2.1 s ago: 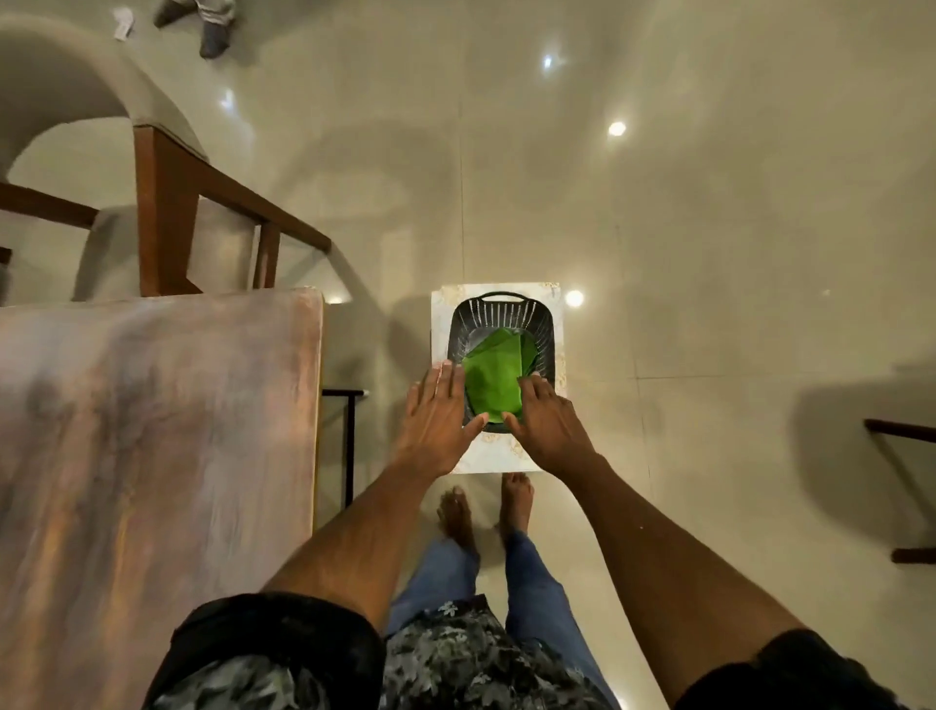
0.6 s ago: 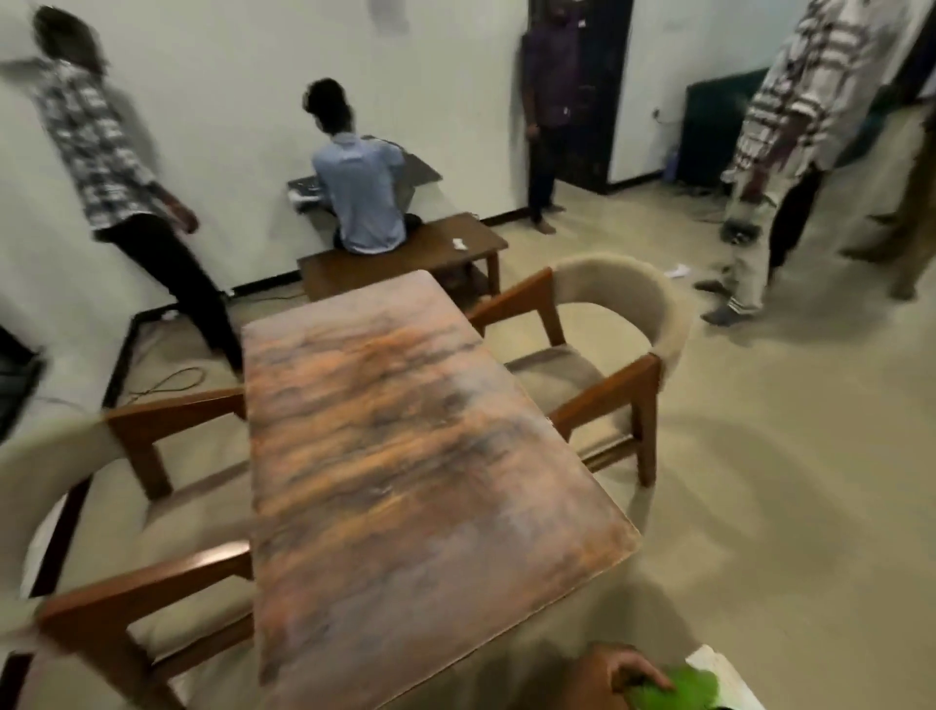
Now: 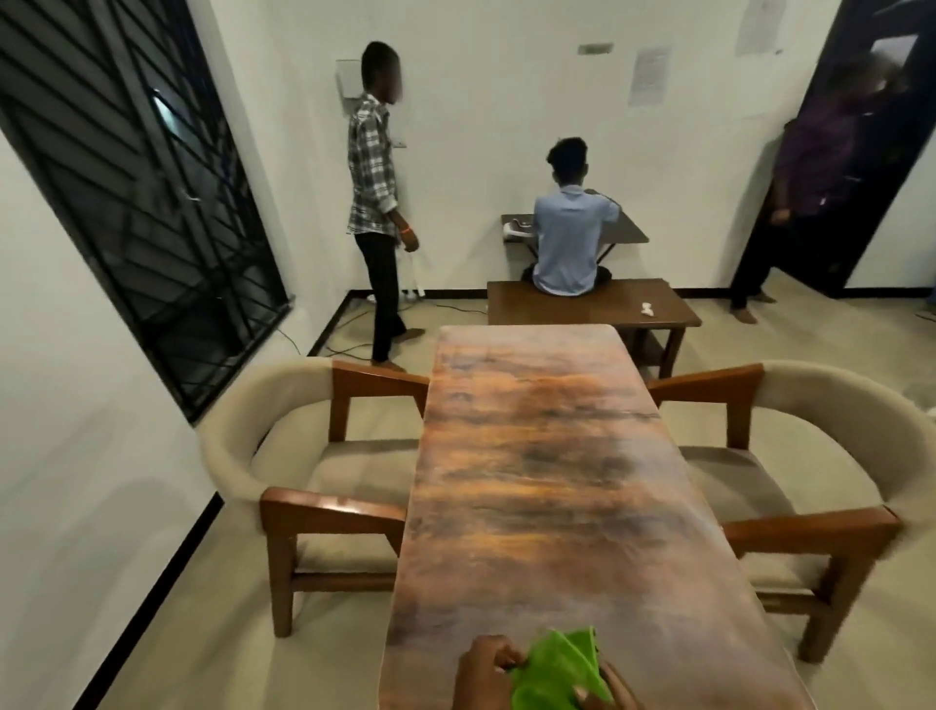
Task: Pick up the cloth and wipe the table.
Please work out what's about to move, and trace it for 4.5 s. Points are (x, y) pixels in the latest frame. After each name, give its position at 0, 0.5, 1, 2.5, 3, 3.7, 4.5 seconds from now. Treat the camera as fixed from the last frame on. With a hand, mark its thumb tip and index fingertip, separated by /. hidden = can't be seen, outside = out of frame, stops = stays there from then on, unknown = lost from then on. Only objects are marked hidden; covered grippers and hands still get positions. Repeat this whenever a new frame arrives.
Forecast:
green microfiber cloth: (560, 672) (483, 674) (447, 615) (472, 635) (489, 643) (485, 597) (504, 570)
left hand: (496, 667)/(520, 649) (459, 656)/(474, 691) (402, 631)/(406, 633) (377, 639)/(381, 634) (439, 578)/(437, 546) (421, 581)/(427, 548) (445, 577)/(432, 544)

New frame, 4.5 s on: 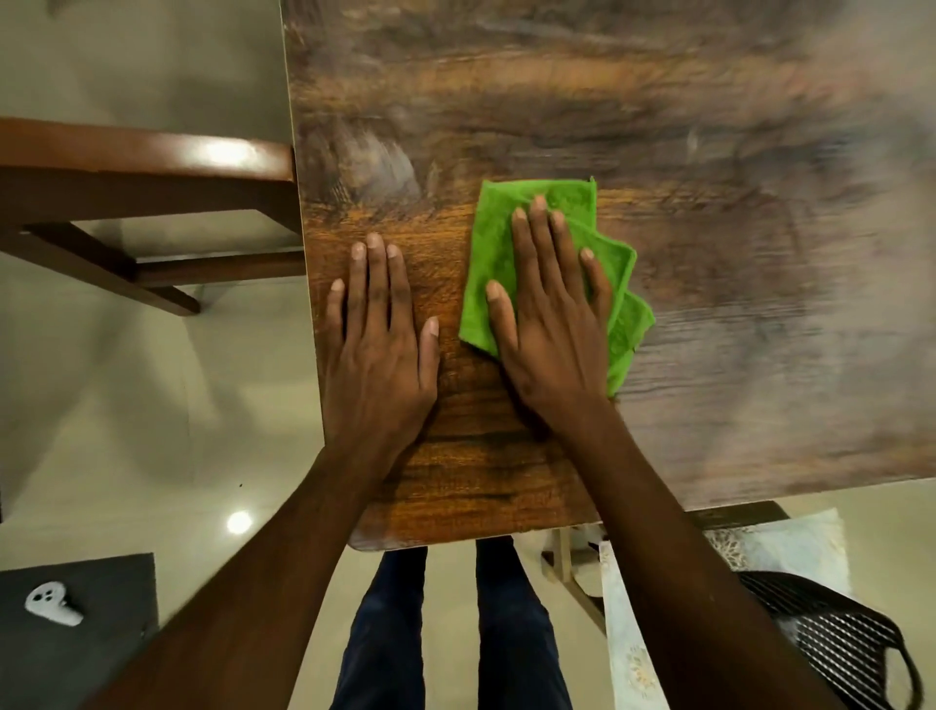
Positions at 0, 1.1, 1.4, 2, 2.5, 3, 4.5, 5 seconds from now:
green microfiber cloth: (550, 281) (430, 467) (586, 442) (637, 381) (628, 254) (648, 346) (701, 262) (727, 377)
left hand: (425, 314)/(380, 243) (384, 305)/(380, 256) (422, 318)/(390, 254) (531, 370)/(509, 299) (524, 362)/(509, 296) stops
right hand: (504, 282)/(536, 217) (364, 475)/(401, 410) (536, 459)/(574, 389) (595, 401)/(629, 337) (590, 245)/(620, 178) (603, 347)/(635, 281) (663, 263)/(694, 196) (683, 381)/(712, 315)

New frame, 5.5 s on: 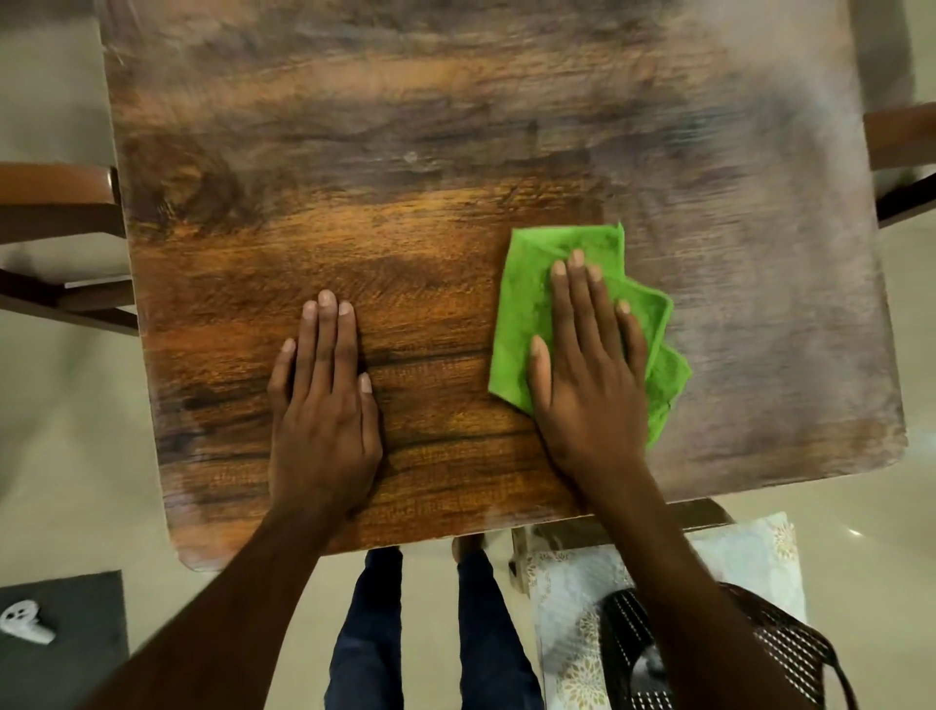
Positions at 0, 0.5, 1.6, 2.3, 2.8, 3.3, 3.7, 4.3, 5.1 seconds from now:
green microfiber cloth: (582, 331) (576, 247) (312, 489) (276, 471) (583, 439) (595, 444) (625, 290) (628, 238) (636, 242)
left hand: (358, 375)/(334, 306) (360, 372)/(337, 305) (159, 452)/(132, 399) (163, 474)/(125, 413) (237, 460)/(200, 395) (525, 340)/(510, 269) stops
right hand: (548, 337)/(579, 269) (542, 246)/(567, 176) (249, 515)/(263, 440) (231, 492)/(231, 417) (563, 450)/(591, 388) (570, 453)/(604, 392) (588, 285)/(610, 215) (585, 242)/(610, 169) (595, 245)/(623, 171)

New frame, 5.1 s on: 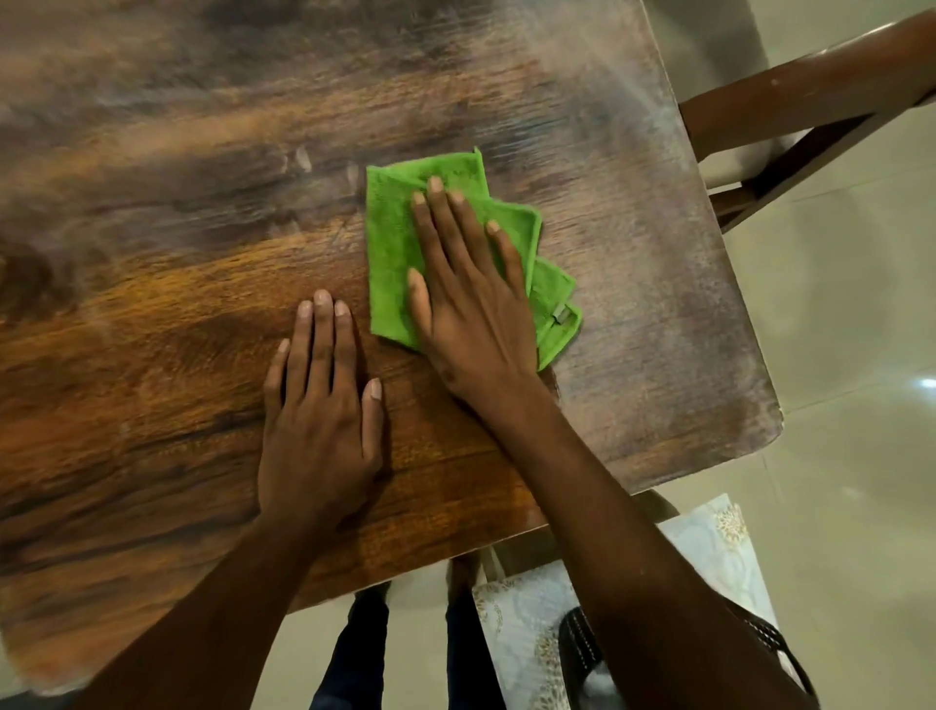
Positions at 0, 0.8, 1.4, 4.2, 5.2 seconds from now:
green microfiber cloth: (465, 261) (513, 280) (506, 221) (318, 184) (618, 399)
right hand: (423, 269)/(435, 193) (477, 290)/(489, 216) (465, 226)/(476, 150) (261, 201)/(250, 127) (581, 411)/(591, 342)

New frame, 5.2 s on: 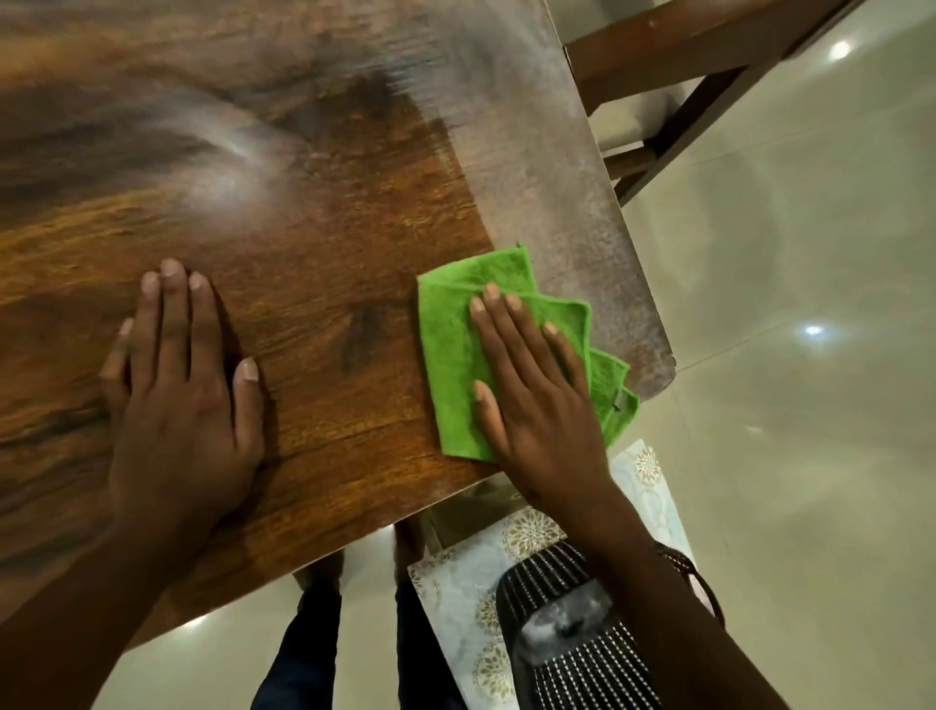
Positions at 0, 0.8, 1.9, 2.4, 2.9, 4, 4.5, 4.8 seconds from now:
green microfiber cloth: (516, 359) (523, 338) (497, 293) stops
left hand: (241, 360)/(185, 278) (241, 364)/(188, 282) (577, 685)/(519, 466) unknown
right hand: (480, 375)/(486, 301) (487, 353)/(496, 278) outside unknown

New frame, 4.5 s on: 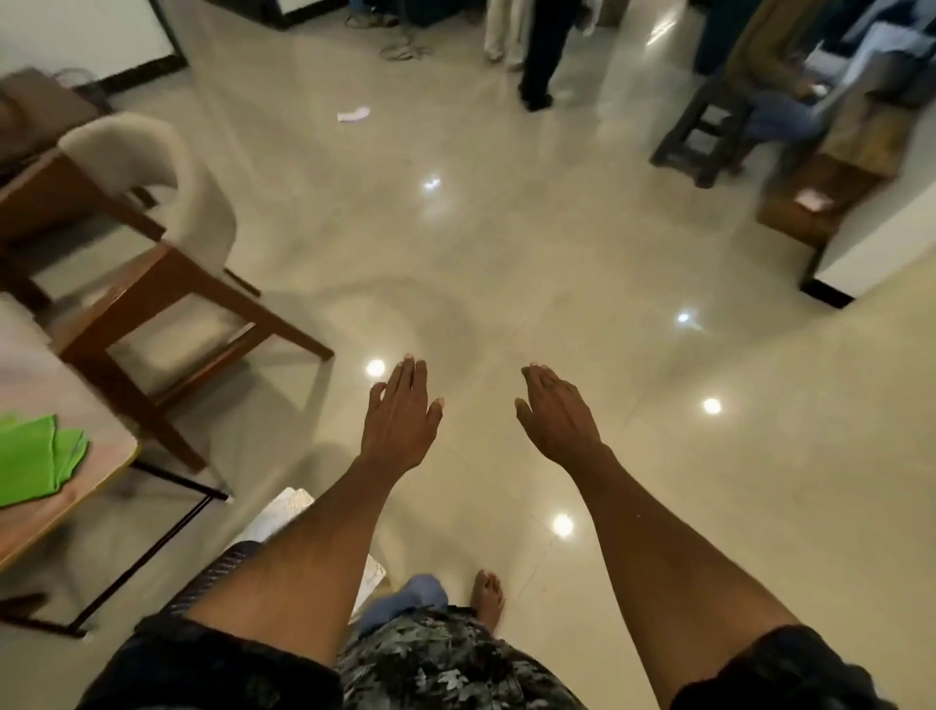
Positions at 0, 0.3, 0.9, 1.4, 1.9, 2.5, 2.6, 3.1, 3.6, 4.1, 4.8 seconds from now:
green microfiber cloth: (32, 460) (32, 460) (32, 460) (32, 460) (32, 460) (32, 460) (32, 460) (22, 468) (112, 454) outside (90, 420)
left hand: (434, 397)/(416, 363) (369, 374)/(343, 353) (314, 281)/(279, 269) (238, 310)/(193, 315) (93, 343)/(42, 363) (40, 409)/(1, 450) (38, 424)/outside (68, 497)/(52, 540) (47, 512)/(29, 552) outside outside
right hand: (523, 398)/(529, 371) (450, 352)/(448, 331) (371, 259)/(362, 243) (282, 257)/(264, 250) (128, 283)/(103, 278) (36, 325)/(17, 334) (13, 353)/outside (3, 470)/outside (117, 469)/(57, 481) outside (80, 434)/(29, 450)

